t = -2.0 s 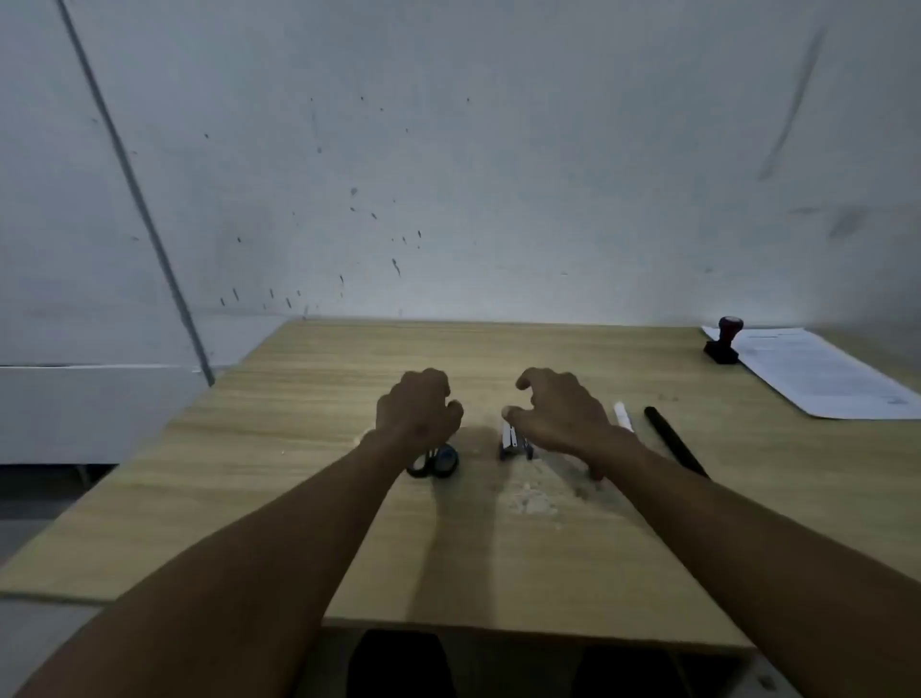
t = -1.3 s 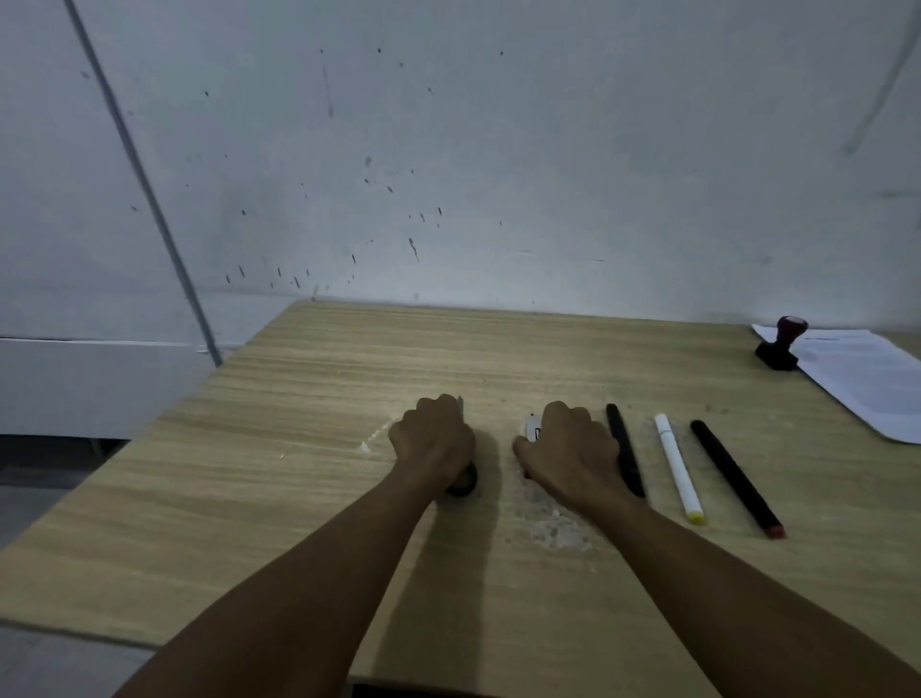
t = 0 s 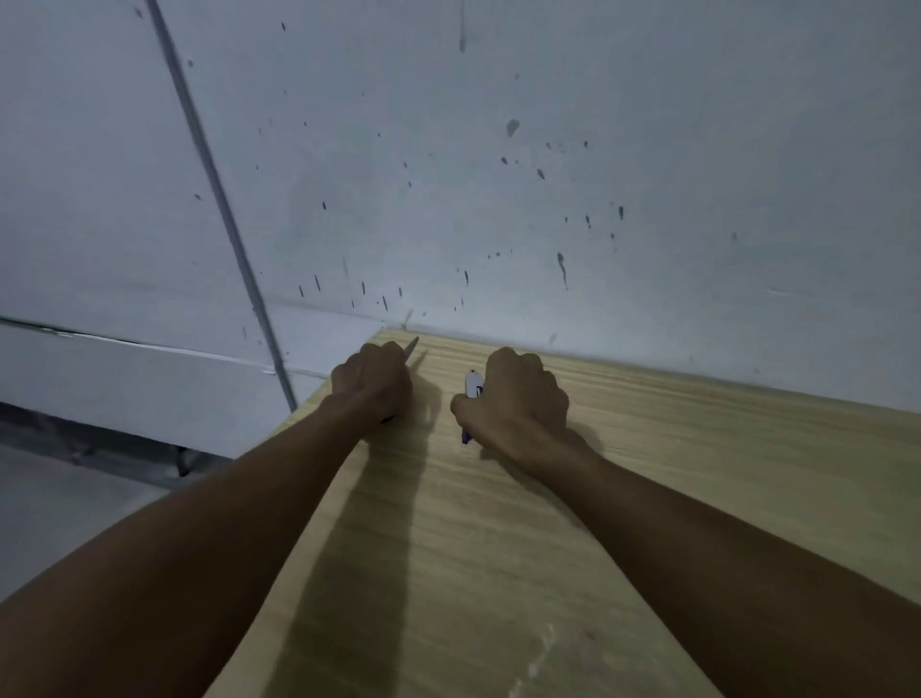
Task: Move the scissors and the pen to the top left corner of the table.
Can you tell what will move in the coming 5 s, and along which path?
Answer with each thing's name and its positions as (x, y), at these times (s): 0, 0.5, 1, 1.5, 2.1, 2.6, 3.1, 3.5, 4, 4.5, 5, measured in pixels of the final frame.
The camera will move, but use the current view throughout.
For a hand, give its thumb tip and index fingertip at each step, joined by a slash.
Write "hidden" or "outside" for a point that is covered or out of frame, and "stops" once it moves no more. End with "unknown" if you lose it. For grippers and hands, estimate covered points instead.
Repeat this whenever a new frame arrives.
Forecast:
blue-handled scissors: (394, 368) (395, 361) (387, 370) (378, 379) stops
small metal stapler: (472, 402) (448, 394) (449, 392) (433, 363) (429, 368) stops
black pen with red end: outside outside outside outside outside outside outside outside outside outside (600, 484)
white pen with yellow end: outside outside outside outside outside outside outside outside outside outside (669, 578)
black pen with red end: outside outside outside outside outside outside outside outside outside outside (753, 554)
left hand: (395, 364)/(388, 367) (406, 353)/(392, 365) (436, 358)/(416, 368) (440, 374)/(414, 360) (484, 369)/(459, 355) (769, 564)/(767, 571) outside outside outside outside (661, 531)/(660, 561)
right hand: (469, 403)/(489, 391) (443, 393)/(460, 383) (472, 382)/(475, 394) (521, 415)/(514, 407) (552, 441)/(548, 418) (859, 636)/(837, 593) outside outside outside outside (827, 652)/(774, 647)

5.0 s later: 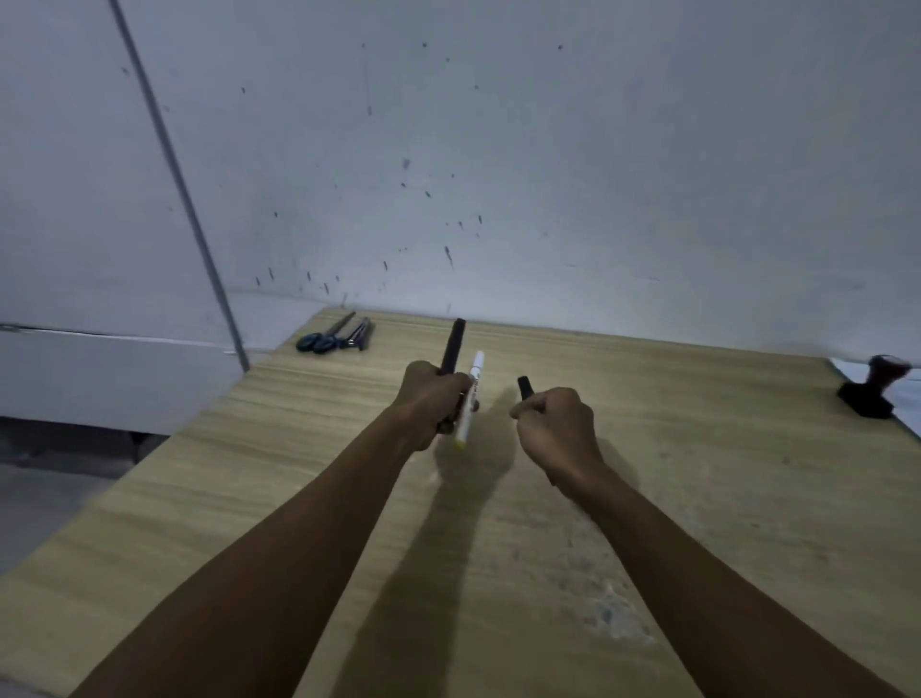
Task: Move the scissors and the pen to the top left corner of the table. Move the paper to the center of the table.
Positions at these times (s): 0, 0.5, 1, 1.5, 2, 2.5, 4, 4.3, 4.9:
black pen with red end: (449, 370) (385, 318) (391, 324) (402, 315) (402, 340) stops
white pen with yellow end: (469, 397) (365, 369) hidden hidden hidden (378, 333) stops
black pen with red end: (530, 400) (437, 367) (410, 354) (417, 340) (422, 347) (417, 347) (409, 345) stops
left hand: (469, 380)/(471, 397) (387, 328)/(373, 326) (379, 327)/(375, 322) (397, 325)/(388, 324) (398, 338)/(394, 327) (365, 335)/(361, 340) (522, 344)/(533, 348) (685, 406)/(696, 410) outside
right hand: (531, 415)/(517, 424) (436, 365)/(429, 356) (410, 342)/(405, 333) (411, 350)/(415, 342) (416, 344)/(419, 336) (417, 350)/(416, 339) (558, 381)/(563, 361) (733, 433)/(735, 414) outside

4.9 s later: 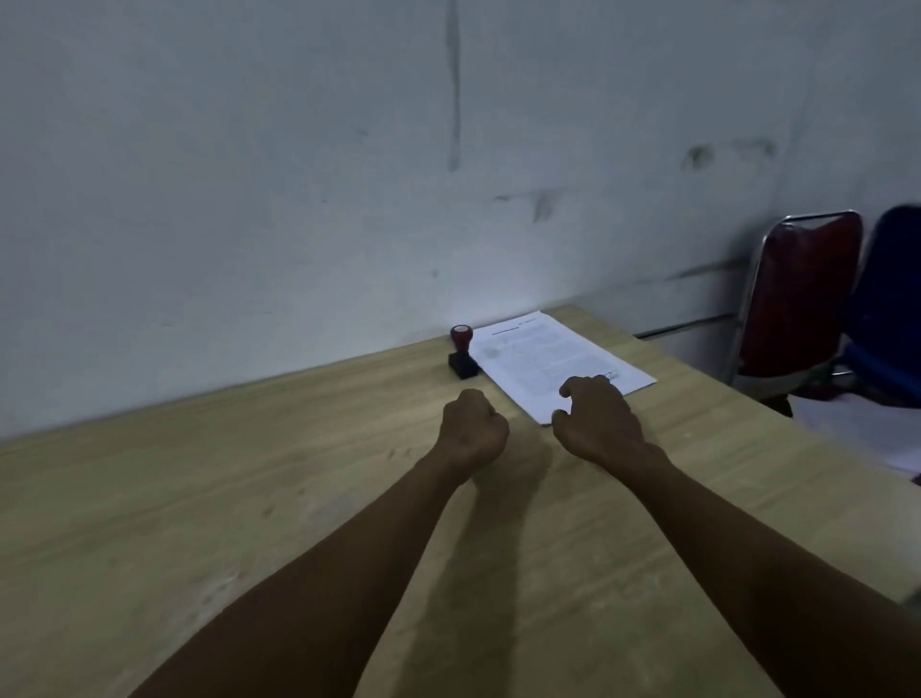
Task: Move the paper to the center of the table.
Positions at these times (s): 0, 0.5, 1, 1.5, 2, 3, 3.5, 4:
printed paper document: (551, 360) (545, 366) (552, 362) (549, 317) (363, 352) (174, 424) (171, 453) (217, 598)
left hand: (489, 421)/(494, 428) (526, 365)/(527, 361) (534, 367)/(525, 363) (501, 348)/(501, 329) (257, 424)/(255, 368) outside outside (7, 691)/outside
right hand: (559, 413)/(564, 397) (588, 369)/(616, 356) (592, 375)/(625, 357) (598, 361)/(602, 351) (408, 343)/(407, 310) (171, 456)/(145, 431) (190, 498)/(142, 481) (233, 625)/(242, 606)

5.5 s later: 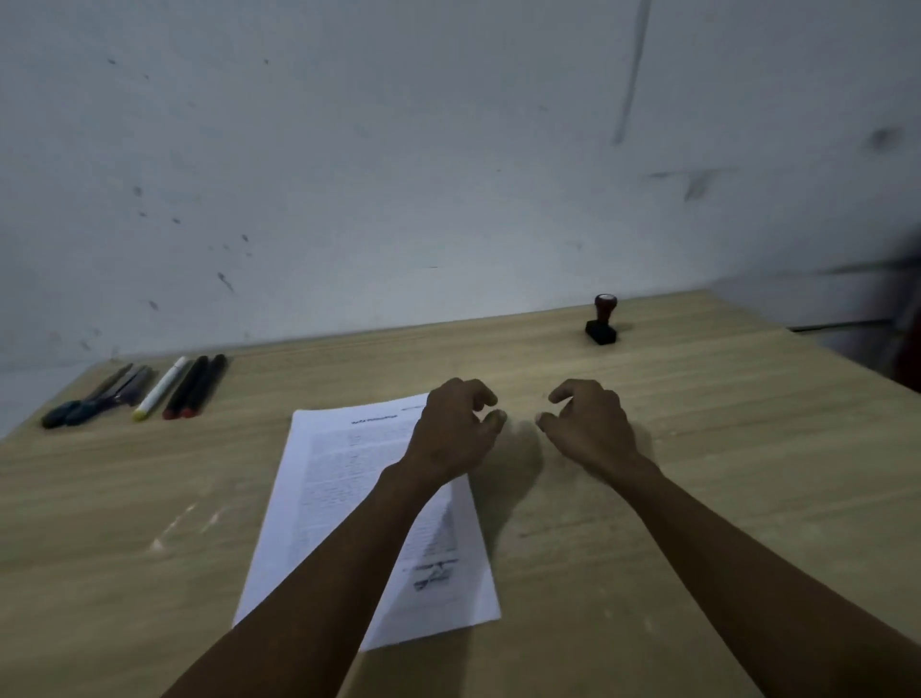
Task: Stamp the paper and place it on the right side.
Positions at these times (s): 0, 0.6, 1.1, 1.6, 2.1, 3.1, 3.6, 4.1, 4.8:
red-handled stamp: (602, 319) (602, 319) (601, 317) (553, 351) (537, 423) (550, 438) (550, 441) (563, 417) (531, 418)
black stamp cap: hidden hidden hidden hidden (516, 440) (524, 445) (513, 449) (519, 450) (522, 465)
left hand: (504, 411)/(494, 401) (555, 341)/(552, 337) (548, 345)/(547, 340) (557, 396)/(535, 359) (541, 467)/(537, 437) (547, 480)/(535, 426) (532, 487)/(527, 428) (546, 473)/(519, 428) (508, 463)/(478, 409)
right hand: (535, 412)/(549, 395) (597, 342)/(622, 333) (589, 330)/(603, 337) (525, 371)/(533, 375) (525, 407)/(534, 411) (549, 411)/(547, 420) (547, 417)/(545, 427) (560, 394)/(566, 398) (531, 393)/(538, 403)

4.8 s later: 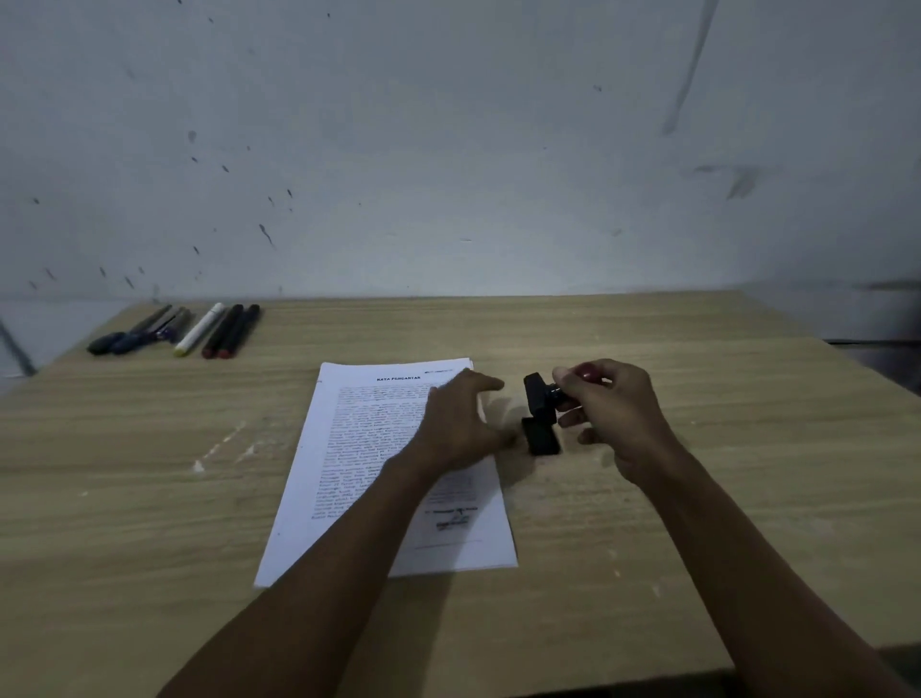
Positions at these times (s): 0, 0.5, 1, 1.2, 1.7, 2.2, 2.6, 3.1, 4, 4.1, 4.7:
red-handled stamp: (555, 390) (469, 431) (439, 441) (439, 439) (436, 441) (434, 443) (446, 439) (560, 407) (538, 416) stops
left hand: (526, 433)/(500, 380) (418, 439)/(414, 404) (415, 440)/(413, 408) (414, 438)/(414, 406) (414, 439)/(412, 407) (414, 440)/(412, 408) (414, 440)/(412, 409) (367, 386)/(373, 384) (344, 389)/(350, 392) (341, 389)/(347, 392) (341, 423)/(293, 439)
right hand: (556, 367)/(561, 378) (453, 415)/(473, 411) (421, 424)/(441, 409) (421, 423)/(441, 409) (426, 425)/(445, 419) (425, 427)/(444, 420) (429, 418)/(445, 411) (549, 390)/(563, 390) (520, 405)/(530, 397) (518, 404)/(528, 394) (495, 417)/(528, 417)

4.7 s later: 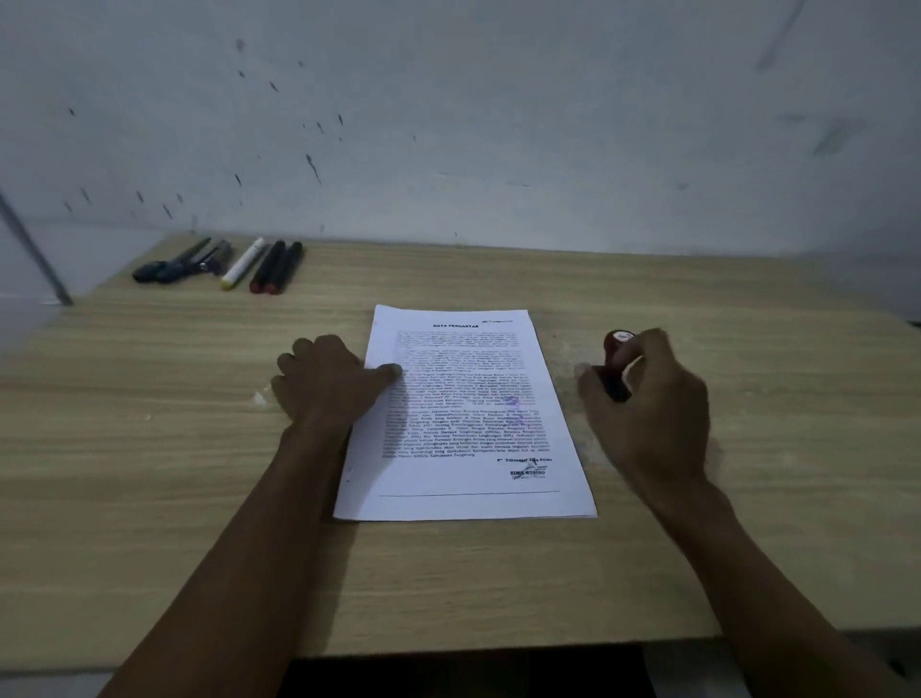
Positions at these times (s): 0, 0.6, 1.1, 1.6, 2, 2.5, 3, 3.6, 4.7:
printed paper document: (458, 403) (459, 406) (446, 389) (441, 382) (455, 394) (475, 384) (532, 301) (780, 250) (784, 306)
white paper sheets: hidden hidden hidden hidden (337, 443) (393, 428) stops
left hand: (402, 364)/(349, 378) (382, 356)/(371, 370) (362, 349)/(355, 348) (358, 338)/(350, 336) (364, 352)/(334, 349) (353, 319)/(353, 331) (387, 248)/(389, 248) (658, 206)/(656, 204) (740, 295)/(708, 285)
right hand: (579, 364)/(617, 366) (510, 416)/(560, 380) (509, 399)/(544, 400) (505, 369)/(516, 372) (520, 360)/(526, 381) (538, 324)/(534, 339) (628, 241)/(640, 274) (890, 269)/(874, 274) (818, 303)/(830, 292)

